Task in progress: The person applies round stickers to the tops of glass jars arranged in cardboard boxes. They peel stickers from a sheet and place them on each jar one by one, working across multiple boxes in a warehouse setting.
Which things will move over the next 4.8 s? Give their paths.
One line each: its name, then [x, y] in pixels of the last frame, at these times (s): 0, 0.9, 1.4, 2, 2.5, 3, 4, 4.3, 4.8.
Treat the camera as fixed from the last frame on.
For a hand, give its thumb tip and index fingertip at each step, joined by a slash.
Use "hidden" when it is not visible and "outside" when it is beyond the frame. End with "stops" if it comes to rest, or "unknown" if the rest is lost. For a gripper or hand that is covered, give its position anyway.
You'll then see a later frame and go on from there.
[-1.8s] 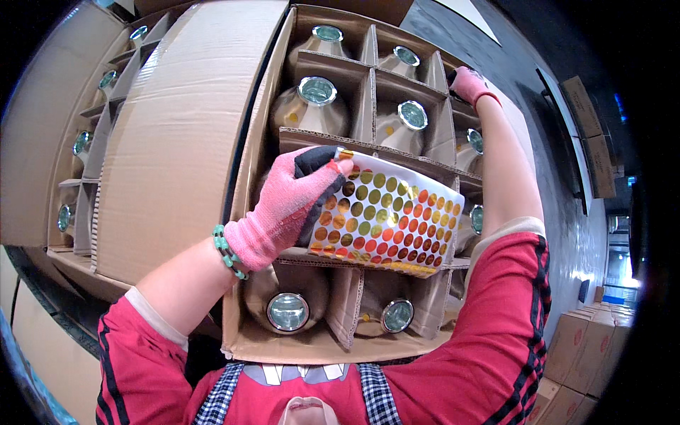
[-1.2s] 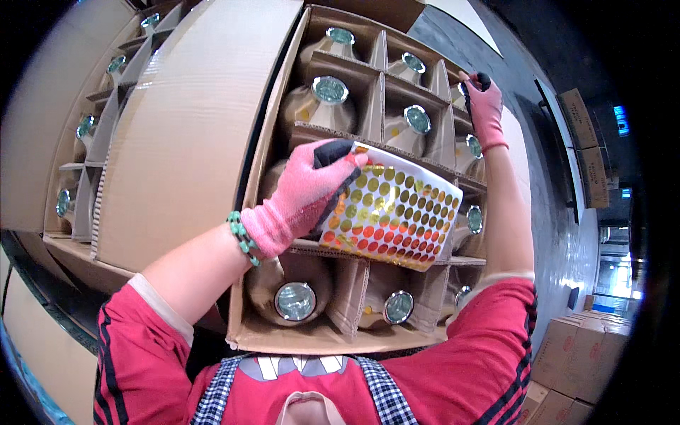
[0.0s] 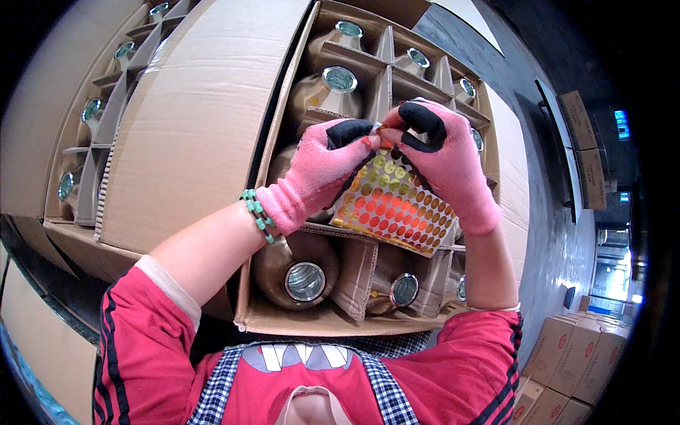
sheet of round holographic stickers: [393, 202] [392, 201] [405, 188] [394, 178] [398, 167] [408, 176] [411, 191] [407, 203] [413, 197]
left hand: [378, 140]/[382, 135] [380, 144]/[383, 139] [379, 140]/[378, 138] [369, 134]/[369, 133] [363, 118]/[366, 120] [370, 134]/[371, 133] [377, 153]/[378, 145] [379, 153]/[381, 144] [375, 148]/[377, 142]
right hand: [390, 136]/[395, 127] [399, 143]/[405, 132] [437, 67]/[443, 65] [411, 56]/[407, 43] [450, 165]/[458, 150] [473, 185]/[475, 170] [463, 203]/[472, 180] [464, 201]/[471, 178] [479, 195]/[490, 179]

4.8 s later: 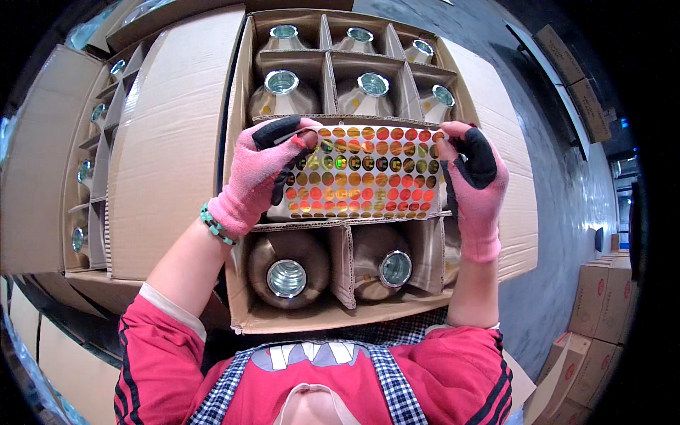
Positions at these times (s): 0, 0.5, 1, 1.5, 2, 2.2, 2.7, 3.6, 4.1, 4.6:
sheet of round holographic stickers: [367, 172] [363, 170] [361, 177] [348, 181] [361, 178] [371, 173] [223, 184] [320, 367] [92, 327] [156, 393]
cardboard box flap with a frayed edge: [170, 143] [170, 143] [170, 143] [170, 143] [170, 143] [170, 143] [168, 99] [260, 125] [293, 131] [306, 99]
left hand: [312, 136]/[318, 130] [313, 137]/[318, 129] [333, 141]/[336, 136] [344, 144]/[346, 146] [343, 142]/[345, 141] [345, 131]/[347, 135] [140, 134]/[160, 116] [354, 335]/[351, 315] [67, 331]/[72, 330] [135, 388]/[135, 389]
right hand: [441, 148]/[448, 128] [442, 150]/[449, 143] [323, 22]/[325, 15] [282, 43]/[284, 40] [328, 38]/[329, 15] [439, 212]/[449, 182] [422, 253]/[438, 235] outside/[323, 273] [320, 262]/[309, 214] [211, 299]/[203, 261]

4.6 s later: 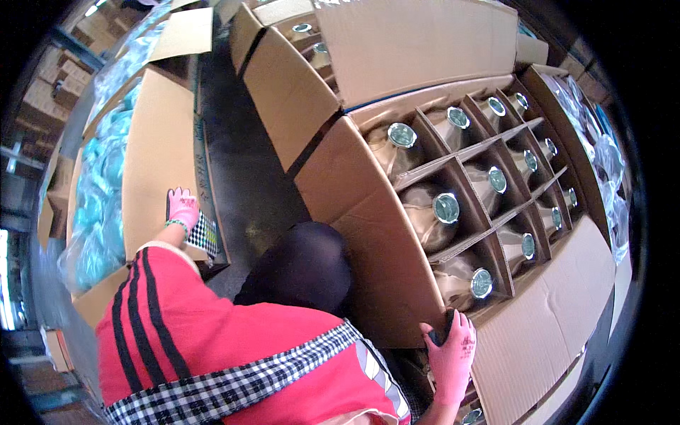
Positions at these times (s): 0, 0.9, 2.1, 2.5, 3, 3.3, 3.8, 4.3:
sheet of round holographic stickers: [202, 234] hidden hidden hidden [241, 73] [314, 28] [419, 179] [400, 208]
plain cardboard box flap: [420, 48] [420, 48] [420, 48] [420, 48] [391, 31] [408, 60] [402, 76] [402, 76]
left hand: [195, 207]/[191, 206] [206, 188]/[203, 183] [150, 226]/[146, 227] [166, 218]/[163, 219] [245, 68]/[248, 64] [305, 12]/[312, 13] [425, 149]/[423, 163] [386, 171]/[402, 193]
right hand: [427, 328]/[457, 311] [416, 319]/[430, 316] [426, 303]/[444, 306] [429, 319]/[454, 311] [325, 101]/[364, 71] [334, 123]/[357, 96] [498, 239]/[500, 239] [403, 256]/[411, 259]

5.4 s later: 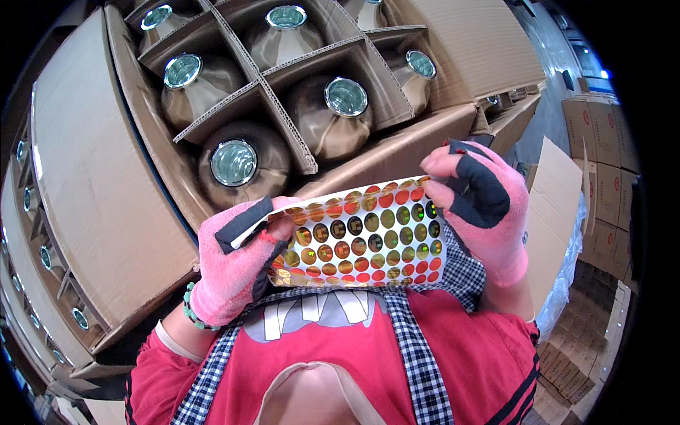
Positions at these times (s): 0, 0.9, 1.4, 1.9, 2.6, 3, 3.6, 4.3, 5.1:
sheet of round holographic stickers: [359, 236] [353, 235] [353, 235] [346, 230] [364, 266] [328, 239] [304, 212] [386, 279] [297, 214]
left hand: [287, 229]/[292, 203] [296, 218]/[302, 197] [294, 216]/[300, 195] [287, 214]/[291, 193] [316, 256]/[340, 238] [284, 231]/[295, 206] [256, 210]/[263, 185] [344, 303]/[374, 274] [255, 207]/[258, 179]
right hand: [431, 187]/[437, 172] [417, 80]/[411, 68] [410, 193]/[425, 169] [414, 181]/[419, 159] [353, 136]/[356, 127] [358, 119]/[354, 85] [379, 170]/[381, 145] [252, 196]/[247, 190] [369, 178]/[359, 131]

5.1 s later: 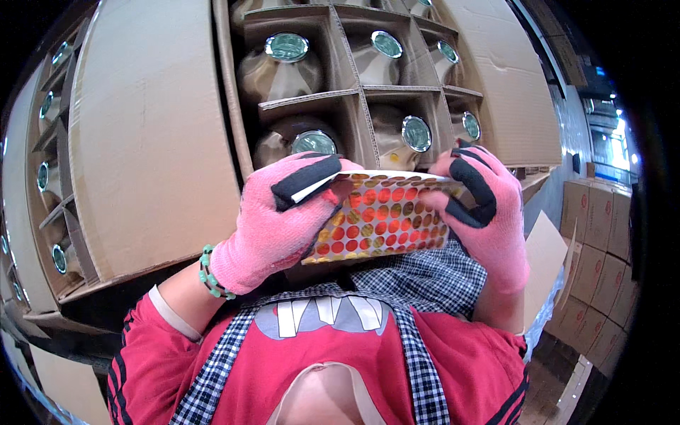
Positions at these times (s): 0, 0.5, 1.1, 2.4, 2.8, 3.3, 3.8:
sheet of round holographic stickers: [377, 216] [391, 213] [384, 205] [380, 194] [375, 194] [373, 190] [393, 198]
left hand: [339, 198]/[353, 175] [349, 200]/[358, 179] [343, 188]/[348, 170] [342, 178]/[350, 161] [343, 176]/[347, 159] [342, 172]/[343, 156] [354, 173]/[356, 162]
right hand: [439, 205]/[447, 168] [452, 197]/[457, 179] [460, 179]/[467, 169] [428, 167]/[439, 156] [423, 170]/[430, 150] [422, 162]/[429, 150] [391, 68]/[396, 58]

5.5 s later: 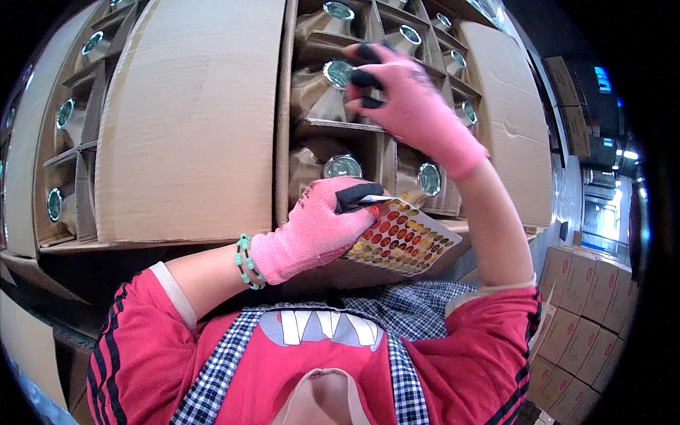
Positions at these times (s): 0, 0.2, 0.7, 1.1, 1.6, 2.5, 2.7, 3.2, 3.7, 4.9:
sheet of round holographic stickers: [398, 236] [398, 236] [407, 224] [403, 205] [386, 203] [414, 173] [389, 144] [393, 147] [399, 131] [399, 122]
left hand: [376, 213]/[382, 203] [378, 210]/[387, 201] [382, 199]/[383, 186] [391, 212]/[392, 198] [374, 165]/[366, 153] [397, 134]/[389, 124] [360, 83]/[355, 92] [367, 92]/[357, 98] [376, 91]/[367, 90] [372, 86]/[360, 83]
right hand: [360, 100]/[366, 91] [324, 91]/[316, 83] [412, 140]/[430, 106] [433, 208]/[445, 193] [408, 181]/[420, 162] [460, 158]/[471, 154] [485, 56]/[489, 54] [448, 57]/[444, 49] [434, 99]/[433, 81] [436, 28]/[440, 22]

